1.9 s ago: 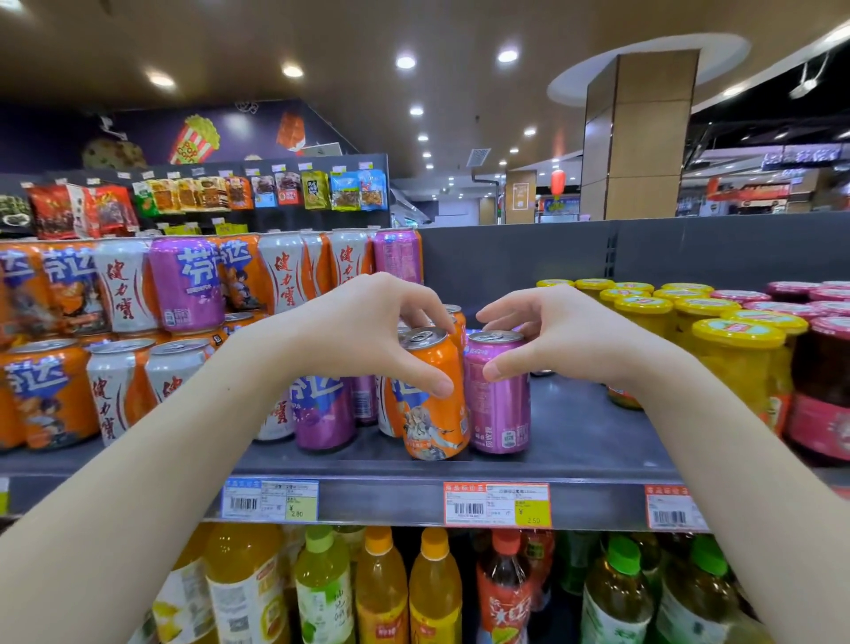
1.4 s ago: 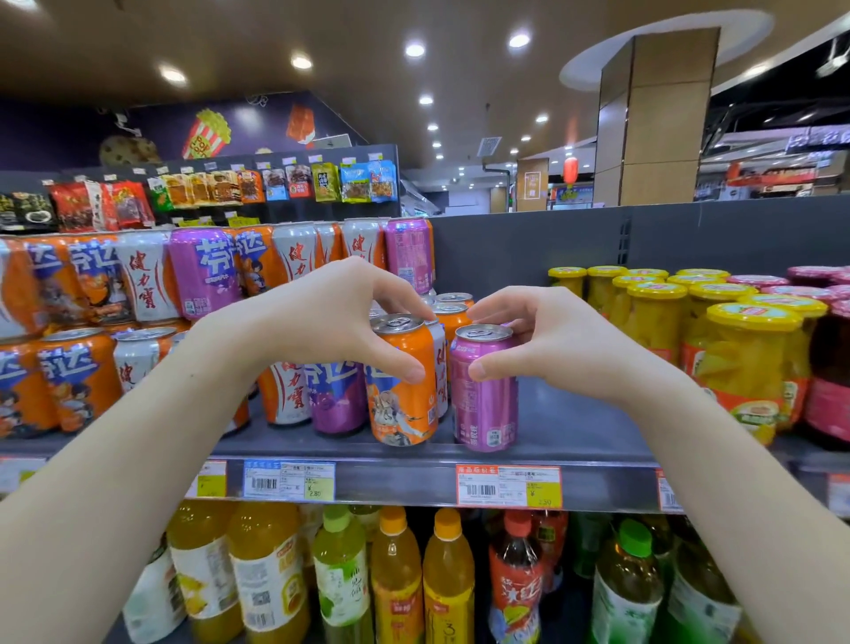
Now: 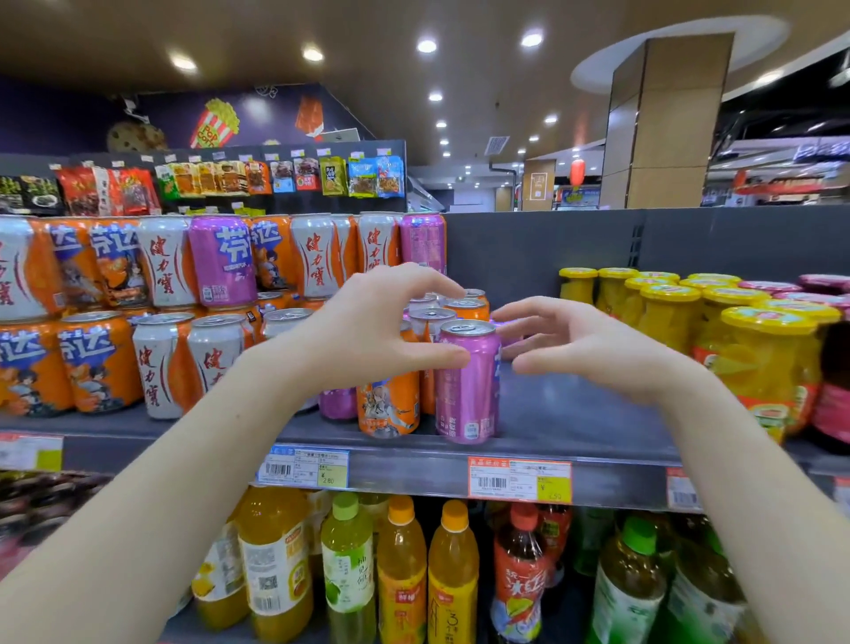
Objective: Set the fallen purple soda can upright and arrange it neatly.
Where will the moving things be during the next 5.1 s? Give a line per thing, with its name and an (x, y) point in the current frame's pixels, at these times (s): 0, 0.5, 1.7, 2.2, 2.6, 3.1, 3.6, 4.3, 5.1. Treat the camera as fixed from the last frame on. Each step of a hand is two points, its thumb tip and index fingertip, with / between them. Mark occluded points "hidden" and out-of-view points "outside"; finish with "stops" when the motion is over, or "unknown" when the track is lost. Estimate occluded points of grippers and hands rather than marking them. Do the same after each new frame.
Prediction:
purple Fanta can: (532, 333) (508, 333) (570, 371) (547, 364) (527, 366) (517, 366) (520, 367) (522, 369) (524, 356)
purple Fanta can: hidden hidden hidden hidden (546, 330) (559, 354) (588, 391) (577, 366) (578, 357)
left hand: (467, 354)/(467, 293) (494, 329)/(494, 299) (576, 356)/(564, 309) (565, 350)/(549, 312) (533, 350)/(530, 316) (528, 345)/(524, 315) (530, 348)/(526, 316) (536, 342)/(530, 313) (507, 324)/(520, 312)
right hand: (513, 365)/(494, 324) (512, 344)/(522, 304) (546, 322)/(593, 336) (590, 349)/(579, 335) (538, 352)/(565, 329) (539, 353)/(569, 355) (548, 375)/(598, 371) (560, 376)/(586, 331) (551, 366)/(606, 333)

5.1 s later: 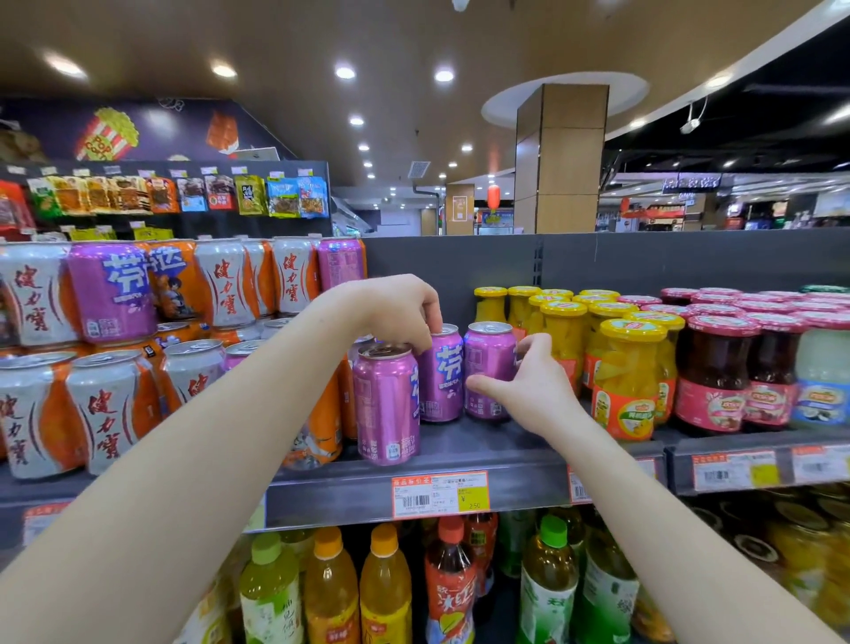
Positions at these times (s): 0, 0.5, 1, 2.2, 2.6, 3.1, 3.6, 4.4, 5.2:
orange Fanta can: (312, 422) (312, 422) (312, 422) (300, 402) stops
purple Fanta can: (386, 404) (386, 404) (386, 404) (470, 386) (455, 376) (452, 373) stops
purple Fanta can: (440, 373) (438, 371) (444, 363) (437, 349) stops
purple Fanta can: (490, 370) (488, 371) (488, 358) (488, 349) stops
purple Fanta can: (248, 374) (248, 374) (248, 374) (248, 374) (248, 374) (248, 374) (248, 374) (222, 391) (177, 352)
purple Fanta can: hidden hidden hidden (303, 340) (303, 340) (303, 340) (303, 340) (303, 340) (295, 373)
left hand: (424, 343)/(436, 331) (442, 343)/(443, 329) (443, 336)/(438, 326) (331, 409)/(264, 376) (339, 422)/(264, 403) (337, 419)/(265, 398) (247, 362)/(234, 323) (265, 381)/(263, 317) (229, 330)/(212, 272)
right hand: (467, 380)/(514, 347) (474, 390)/(499, 349) (471, 371)/(510, 343) (438, 391)/(494, 331) (441, 398)/(475, 348) (455, 390)/(486, 354) (339, 413)/(354, 386) (312, 318)/(322, 308) (279, 354)/(311, 346)

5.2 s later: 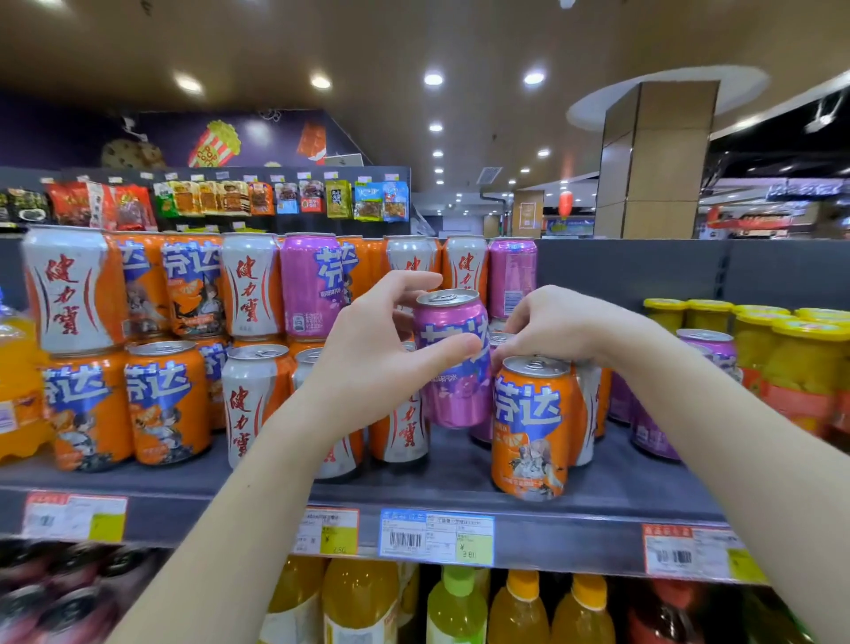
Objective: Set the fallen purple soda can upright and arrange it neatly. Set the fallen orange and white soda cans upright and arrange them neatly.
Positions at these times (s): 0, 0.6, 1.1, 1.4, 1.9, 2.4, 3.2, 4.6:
purple Fanta can: (453, 359) (467, 297) (713, 308) (783, 375) (751, 407) (744, 423) (730, 432) (721, 427)
purple Fanta can: (494, 385) (537, 287) (781, 320) (842, 405) (781, 424) (765, 410) (750, 400) (753, 394)
left hand: (476, 336)/(443, 270) (488, 268)/(441, 221) (746, 265)/(672, 218) (826, 338)/(746, 287) (782, 378)/(718, 326) (786, 396)/(715, 341) (781, 417)/(709, 353) (559, 446)/(496, 383)
right hand: (482, 363)/(505, 355) (537, 255)/(549, 240) (761, 264)/(782, 249) (797, 352)/(849, 335) (770, 413)/(776, 368) (732, 413)/(787, 376) (727, 410)/(773, 383) (570, 429)/(594, 380)

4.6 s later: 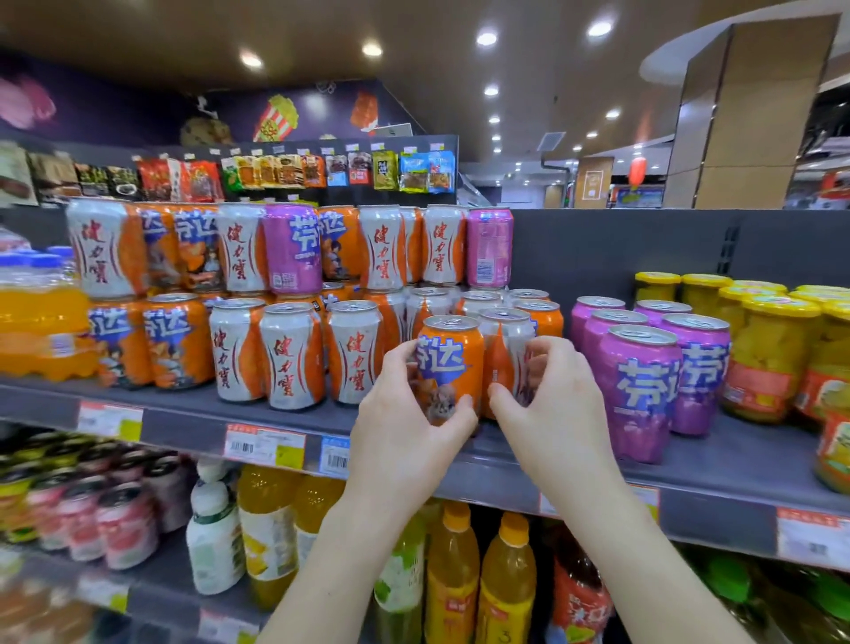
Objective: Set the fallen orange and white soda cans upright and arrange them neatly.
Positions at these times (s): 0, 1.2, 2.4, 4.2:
orange Fanta can: (450, 370) (417, 362) (372, 370) (429, 375)
white and orange Jianlibao can: (506, 361) (466, 363) (384, 337) (384, 337)
left hand: (473, 396)/(425, 339) (440, 389)/(394, 327) (397, 406)/(366, 326) (299, 349)/(267, 312)
right hand: (492, 384)/(523, 342) (454, 393)/(492, 355) (464, 343)/(486, 325) (348, 311)/(363, 272)

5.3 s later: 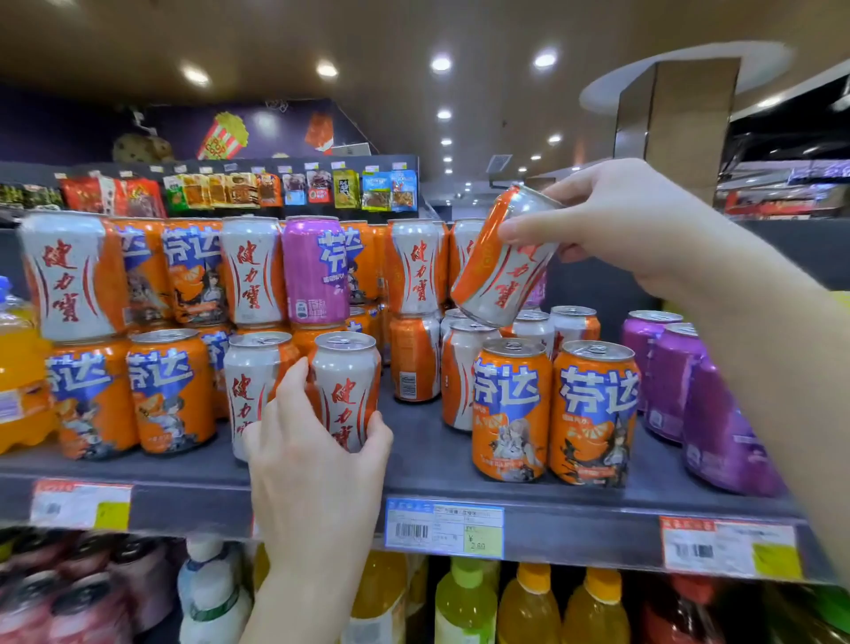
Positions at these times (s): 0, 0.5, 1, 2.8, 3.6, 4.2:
orange Fanta can: (511, 410) (511, 410) (511, 410) (345, 399) stops
orange Fanta can: (592, 414) (592, 414) (592, 414) (416, 405) stops
white and orange Jianlibao can: (345, 394) (401, 381) (413, 373) (413, 342) stops
white and orange Jianlibao can: (506, 258) (584, 320) (563, 352) (562, 374) stops
left hand: (106, 498)/(15, 450) (433, 399)/(364, 332) (447, 388)/(389, 321) (377, 420)/(314, 351) (307, 332)/(296, 306) (305, 308)/(299, 287)
right hand: (498, 231)/(520, 232) (564, 305)/(582, 297) (534, 351)/(555, 328) (381, 414)/(420, 350) (317, 278)/(344, 270) (296, 288)/(325, 275)

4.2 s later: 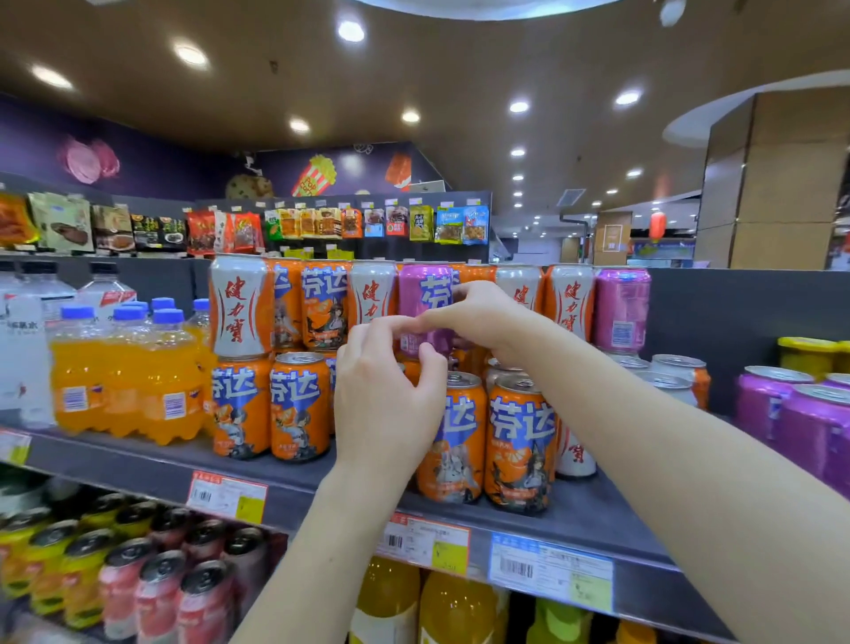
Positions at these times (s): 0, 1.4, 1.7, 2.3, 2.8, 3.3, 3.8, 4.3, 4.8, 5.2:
purple Fanta can: (426, 309) outside outside outside outside outside outside stops
purple Fanta can: (622, 309) (622, 309) (622, 309) (622, 309) (630, 303) (679, 295) (809, 409) (807, 488) (823, 494) (840, 493)
left hand: (426, 345)/(420, 325) outside outside (698, 323)/(656, 300) (667, 292)/(608, 258) (712, 288)/(676, 238) (831, 408)/(802, 330) (821, 492)/(827, 416) (839, 463)/(839, 424) outside/(849, 418)
right hand: (409, 324)/(431, 313) outside outside outside outside outside outside outside stops

